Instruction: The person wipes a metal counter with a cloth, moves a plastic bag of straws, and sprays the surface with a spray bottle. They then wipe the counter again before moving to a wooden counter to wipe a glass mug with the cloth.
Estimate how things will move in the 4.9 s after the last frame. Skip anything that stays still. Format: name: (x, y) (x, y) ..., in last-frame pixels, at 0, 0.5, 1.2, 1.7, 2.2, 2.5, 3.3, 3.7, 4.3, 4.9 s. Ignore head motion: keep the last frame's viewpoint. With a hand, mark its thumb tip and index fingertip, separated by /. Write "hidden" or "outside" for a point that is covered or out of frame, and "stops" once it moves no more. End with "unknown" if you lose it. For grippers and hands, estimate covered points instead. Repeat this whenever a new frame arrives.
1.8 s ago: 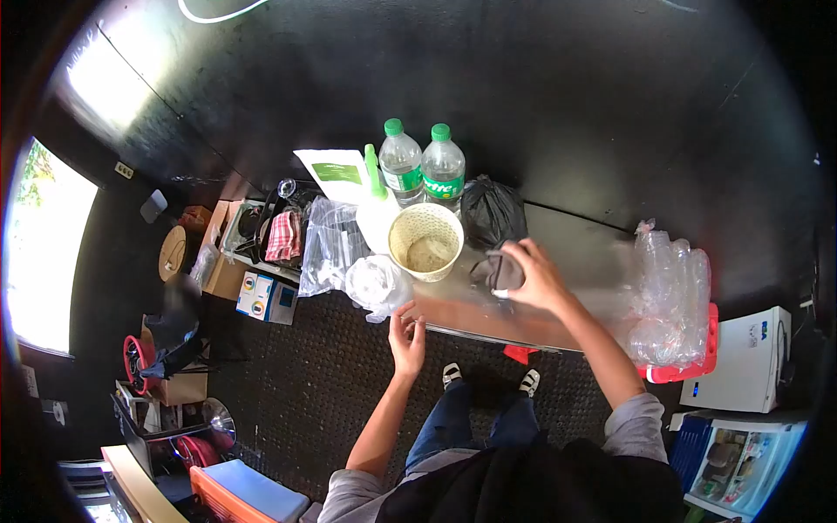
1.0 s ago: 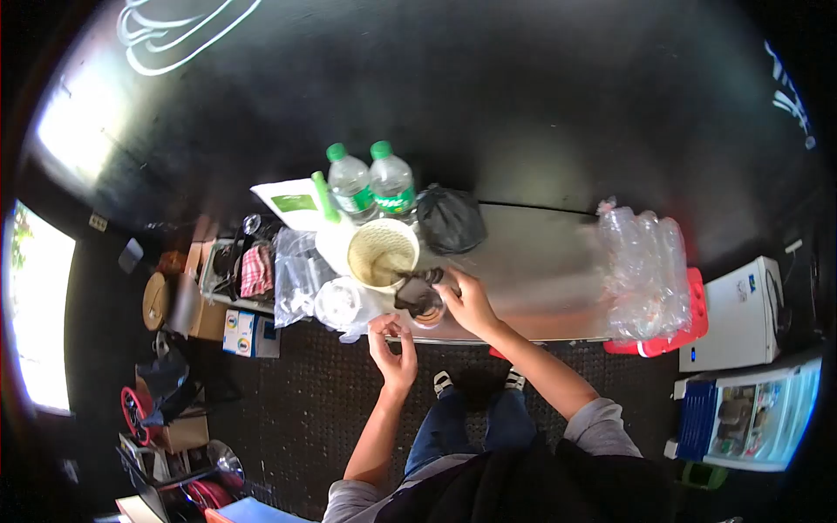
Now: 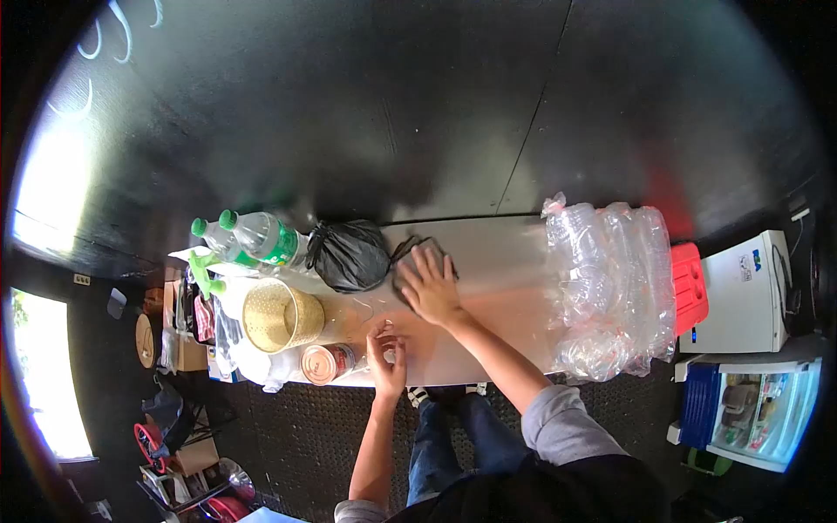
dark gray-brown cloth: (421, 268) (442, 303) (512, 306) (466, 316) (407, 337) stops
bagged stack of clear plastic lids: (263, 363) (263, 363) (263, 363) (263, 363) (263, 363) (266, 359) (271, 370) (294, 381) (507, 321) (528, 240)
left hand: (399, 337)/(384, 319) (383, 349)/(368, 333) (388, 368)/(381, 352) (370, 387)/(364, 374) (294, 405)/(287, 396) (244, 367)/(236, 361) (260, 376)/(255, 368) (281, 402)/(255, 381) (508, 336)/(497, 271) (532, 229)/(521, 222)
right hand: (412, 280)/(415, 252) (442, 313)/(450, 283) (500, 311)/(520, 287) (453, 335)/(465, 306) (392, 342)/(410, 319) (315, 368)/(312, 361) (261, 386)/(273, 374) (298, 412)/(315, 378) (518, 349)/(535, 315) (577, 290)/(604, 258)

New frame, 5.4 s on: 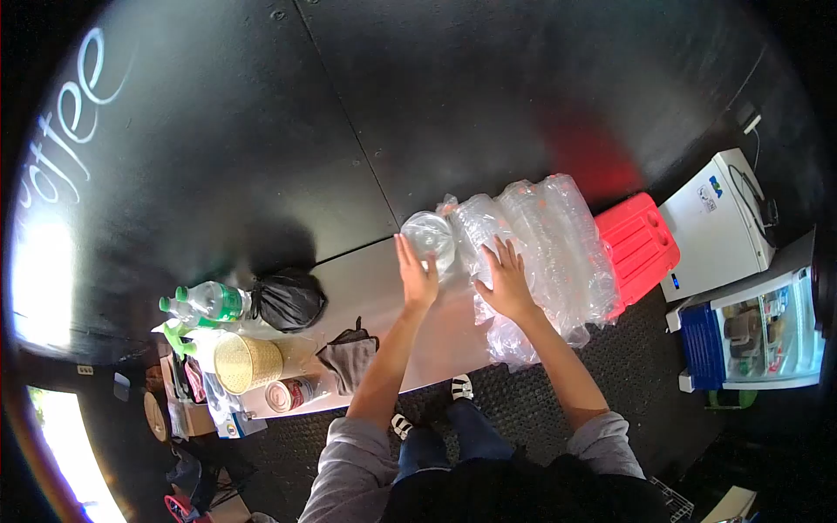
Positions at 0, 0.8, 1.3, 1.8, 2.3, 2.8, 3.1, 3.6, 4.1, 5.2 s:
clear plastic bag of black straws: (224, 404) (224, 404) (227, 372) (219, 374) (191, 397) (186, 406) (180, 401) (183, 406) (179, 409) (179, 419)
left hand: (433, 248)/(400, 230) (259, 411)/(249, 398) (207, 396)/(217, 399) (203, 398)/(207, 391) (181, 426)/(183, 411) (185, 447)/(182, 428) (178, 433)/(187, 415) (173, 429)/(185, 410) (174, 430)/(185, 408) (162, 447)/(163, 418)
right hand: (477, 280)/(485, 242) (267, 390)/(276, 389) (227, 447)/(231, 445) (224, 430)/(225, 427) (199, 397)/(214, 385) (177, 419)/(175, 397) (154, 427)/(143, 402) (137, 412)/(149, 409) (123, 413)/(130, 412) (152, 397)/(152, 393)

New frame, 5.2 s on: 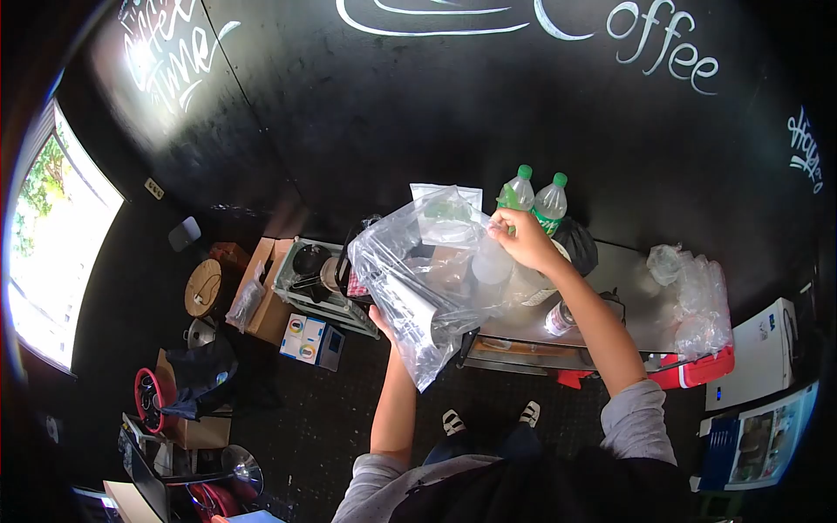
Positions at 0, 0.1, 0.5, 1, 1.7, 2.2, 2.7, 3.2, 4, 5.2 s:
clear plastic bag of black straws: (418, 285) (417, 284) (423, 286) (446, 283) (463, 285) (444, 290) (455, 299) (466, 300) (499, 299) (665, 325)
left hand: (369, 303)/(396, 270) (377, 298)/(397, 274) (420, 291)/(434, 273) (436, 278)/(439, 273) (431, 288)/(426, 284) (425, 293)/(440, 281) (426, 304)/(443, 291) (446, 291)/(465, 284) (488, 291)/(480, 286) (671, 313)/(649, 310)
right hand: (490, 228)/(494, 225) (495, 227)/(496, 219) (445, 303)/(456, 263) (451, 322)/(461, 269) (474, 317)/(477, 270) (479, 303)/(489, 258) (510, 261)/(505, 267) (489, 297)/(500, 275) (502, 314)/(496, 294) (677, 348)/(678, 336)

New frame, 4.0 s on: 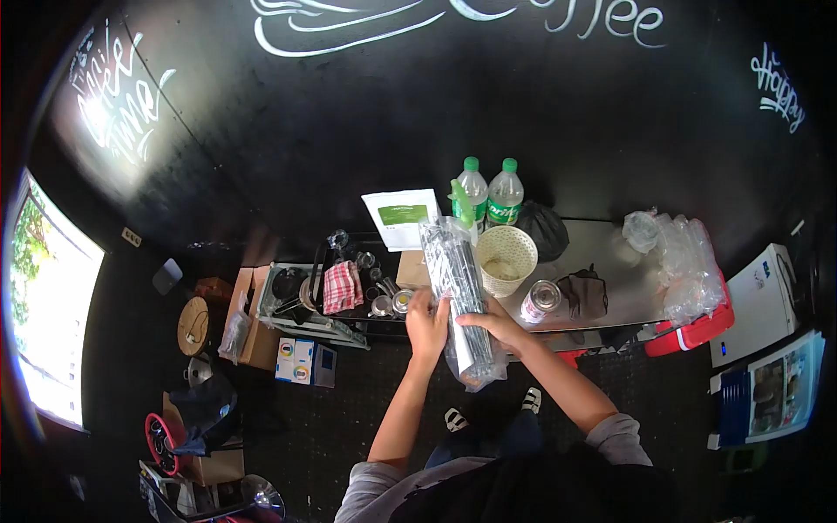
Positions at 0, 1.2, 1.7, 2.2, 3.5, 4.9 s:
dark gray-brown cloth: (583, 293) (583, 293) (583, 293) (583, 293) (590, 293) (562, 279)
clear plastic bag of black straws: (460, 298) (648, 294) (648, 283) (659, 281) (657, 290) (657, 290)
cream woven plastic basket: (505, 259) (505, 259) (505, 259) (505, 259) (505, 259) (466, 291)
left hand: (445, 293)/(437, 289) (655, 280)/(632, 281) (653, 299)/(633, 286) (676, 300)/(660, 280) (575, 275)/(568, 251) (459, 304)/(453, 295)
right hand: (457, 315)/(453, 295) (665, 316)/(666, 303) (670, 319)/(675, 305) (680, 307)/(693, 286) (585, 307)/(578, 287) (552, 293)/(557, 268)

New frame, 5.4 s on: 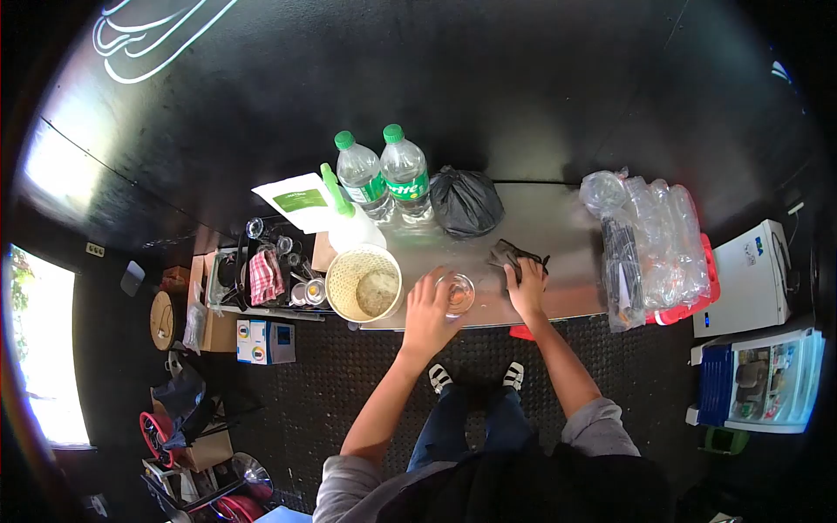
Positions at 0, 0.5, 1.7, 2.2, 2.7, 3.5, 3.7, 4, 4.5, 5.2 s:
dark gray-brown cloth: (518, 263) (484, 258) (450, 310) (550, 240) (506, 332) (558, 402) (531, 408) hidden hidden hidden
tin can with red and white label: (454, 294) (446, 282) (420, 250) stops
left hand: (458, 307)/(451, 271) (448, 297)/(440, 248) (422, 258)/(416, 216) (460, 319)/(457, 288) (495, 328)/(475, 313) (575, 371)/(575, 368) (535, 365)/(532, 393) (494, 362)/(502, 385) (490, 372)/(487, 381) (475, 374)/(474, 385)
right hand: (507, 265)/(515, 258) (464, 256)/(478, 241) (450, 331)/(438, 314) (533, 248)/(541, 231) (516, 336)/(526, 314) (539, 424)/(547, 418) (510, 427)/(526, 413) (491, 420)/(501, 420) (470, 415)/(480, 417) (457, 413)/(461, 402)

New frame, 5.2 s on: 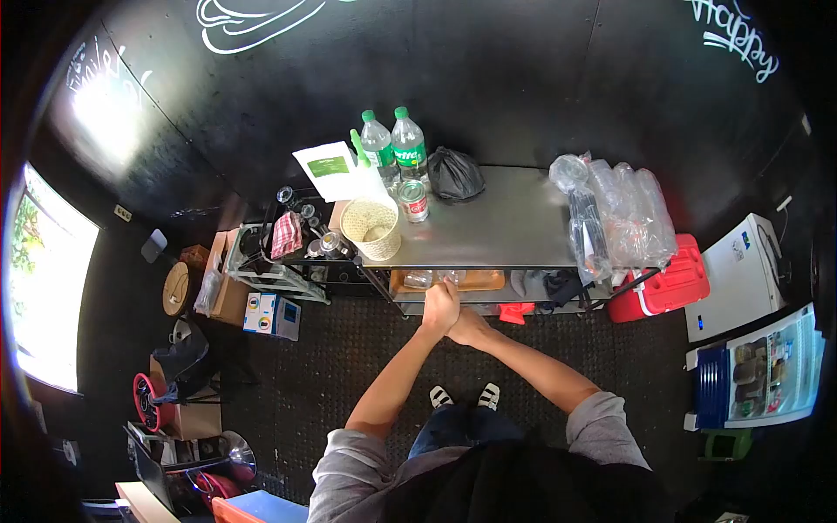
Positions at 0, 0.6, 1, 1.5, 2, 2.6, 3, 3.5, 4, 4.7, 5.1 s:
dark gray-brown cloth: hidden (457, 276) (472, 286) (492, 291) (514, 265) (509, 309) (527, 293) (552, 199) (533, 200) (484, 226) (524, 226)
left hand: (450, 273)/(450, 292) (432, 271)/(430, 249) (452, 275)/(447, 267) (465, 273)/(458, 251) (435, 243)/(429, 254) (516, 295)/(513, 277) (516, 267)/(514, 256) (531, 233)/(535, 222) (485, 237)/(486, 227) (465, 233)/(466, 226) (441, 238)/(440, 226)
right hand: (436, 323)/(441, 318) (473, 272)/(482, 265) (470, 265)/(476, 262) (482, 237)/(490, 236) (584, 199)/(589, 196) (517, 286)/(527, 274) (550, 275)/(548, 268) (569, 244)/(568, 235) (512, 193)/(527, 181) (476, 239)/(479, 218) (505, 224)/(522, 212)

